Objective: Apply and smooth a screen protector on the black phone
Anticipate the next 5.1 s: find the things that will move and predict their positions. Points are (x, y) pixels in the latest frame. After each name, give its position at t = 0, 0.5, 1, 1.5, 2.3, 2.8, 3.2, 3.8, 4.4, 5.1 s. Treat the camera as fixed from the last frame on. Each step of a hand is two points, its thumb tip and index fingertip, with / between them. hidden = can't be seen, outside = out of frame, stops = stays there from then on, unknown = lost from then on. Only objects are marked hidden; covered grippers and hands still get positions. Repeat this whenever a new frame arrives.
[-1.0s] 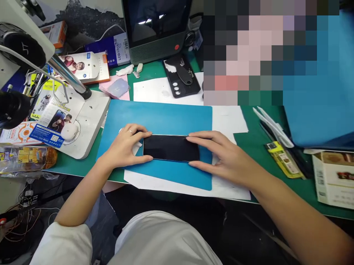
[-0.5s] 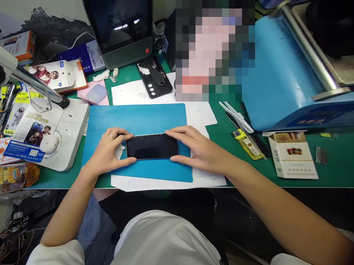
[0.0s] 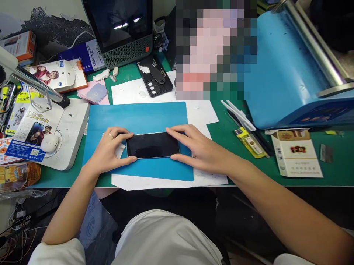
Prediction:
white cleaning cloth: (120, 149) (120, 149) (120, 149) (120, 149) (120, 149) (112, 146) (114, 148) (135, 149) (154, 147) (163, 151)
right hand: (171, 155)/(162, 129) (172, 155)/(162, 127) (171, 154)/(162, 127) (171, 153)/(163, 124) (191, 144)/(175, 126) (188, 140)/(177, 133) (187, 140)/(176, 136) (187, 140)/(176, 136) (186, 142)/(173, 135) (185, 142)/(173, 135)

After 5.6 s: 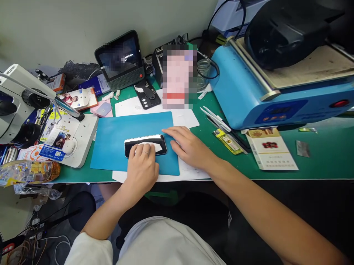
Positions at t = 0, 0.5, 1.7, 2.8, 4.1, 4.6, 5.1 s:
white cleaning cloth: (153, 147) (161, 151) (142, 158) (137, 153) (148, 152) (146, 147) (141, 149)
left hand: (152, 159)/(156, 147) (160, 163)/(165, 150) (138, 172)/(145, 156) (133, 165)/(138, 151) (145, 146)/(143, 149) (145, 146)/(141, 148) (140, 147)/(136, 151)
right hand: (172, 140)/(159, 132) (171, 140)/(159, 131) (166, 146)/(157, 134) stops

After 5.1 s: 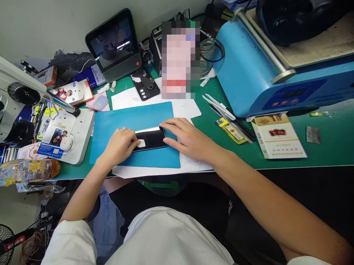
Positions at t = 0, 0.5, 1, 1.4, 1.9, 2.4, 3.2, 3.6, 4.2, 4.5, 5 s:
white cleaning cloth: (140, 144) (142, 145) (146, 140) (145, 142) (146, 144) (146, 148) (144, 142) (143, 145) (143, 146) stops
left hand: (139, 141)/(135, 145) (141, 142)/(136, 146) (143, 139)/(140, 143) (142, 139)/(138, 144) (143, 142)/(143, 145) (144, 146)/(144, 149) (141, 140)/(141, 145) (142, 143)/(140, 149) (142, 146)/(138, 152) (140, 145)/(136, 150) (143, 158)/(140, 148)
right hand: (164, 139)/(157, 127) (164, 139)/(157, 128) (162, 140)/(155, 136) (150, 146)/(146, 147) (158, 148)/(145, 149) (157, 149)/(146, 152) (153, 142)/(145, 148) (153, 145)/(145, 150) (154, 144)/(144, 150) (152, 147)/(144, 149) (154, 154)/(150, 146)

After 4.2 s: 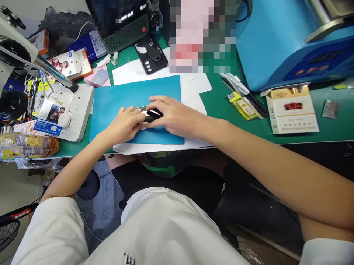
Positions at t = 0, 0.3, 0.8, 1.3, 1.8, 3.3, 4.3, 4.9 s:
white cleaning cloth: (143, 122) (143, 122) (144, 123) (134, 102) (132, 117) (151, 102) (153, 101) (142, 114)
left hand: (142, 122)/(139, 128) (141, 121)/(136, 125) (143, 133)/(140, 124) (129, 108)/(131, 110) (137, 136)/(139, 120) (157, 128)/(159, 107) (157, 130)/(160, 108) (144, 137)/(151, 114)
right hand: (156, 119)/(145, 127) (153, 122)/(145, 125) (155, 128)/(152, 120) (142, 102)/(137, 108) (142, 131)/(133, 120) (163, 123)/(154, 109) (162, 124)/(155, 110) (148, 130)/(143, 114)

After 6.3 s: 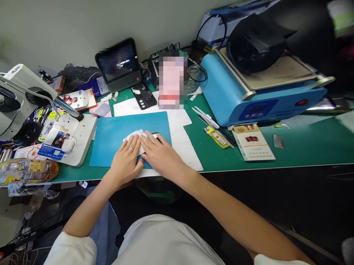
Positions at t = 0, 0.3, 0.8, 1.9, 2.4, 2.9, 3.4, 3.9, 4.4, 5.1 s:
white cleaning cloth: (136, 138) (134, 139) (132, 139) (133, 137) (150, 138) (150, 132) (151, 140) (143, 138) (135, 145) (129, 141)
left hand: (140, 161)/(141, 142) (139, 163)/(140, 144) (137, 163)/(138, 143) (139, 158)/(137, 142) (154, 154)/(154, 136) (157, 156)/(155, 138) (156, 163)/(157, 144) (149, 163)/(149, 145) (140, 164)/(140, 146) (136, 160)/(136, 143)
right hand: (142, 156)/(139, 143) (139, 158)/(136, 145) (137, 157)/(133, 145) (141, 158)/(137, 143) (156, 155)/(152, 137) (158, 157)/(154, 139) (157, 165)/(154, 147) (152, 162)/(146, 145) (142, 163)/(136, 146) (139, 162)/(133, 144)

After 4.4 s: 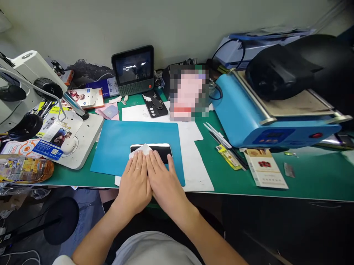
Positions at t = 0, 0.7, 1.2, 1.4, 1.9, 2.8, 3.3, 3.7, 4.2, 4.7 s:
white cleaning cloth: (142, 151) (137, 146) (150, 139) (154, 138) (158, 140) (153, 149) (135, 150) (155, 138) (153, 154) (127, 148)
left hand: (147, 173)/(148, 153) (143, 168)/(144, 149) (159, 163)/(157, 146) (162, 164)/(161, 145) (169, 163)/(168, 145) (162, 174)/(163, 154) (139, 170)/(139, 152) (166, 159)/(162, 142) (162, 180)/(161, 158) (120, 148)/(123, 147)
right hand: (149, 171)/(144, 153) (145, 170)/(140, 150) (163, 164)/(156, 146) (166, 164)/(159, 145) (171, 163)/(163, 146) (160, 177)/(157, 155) (138, 173)/(136, 151) (164, 162)/(159, 143) (156, 181)/(156, 158) (149, 165)/(148, 144)

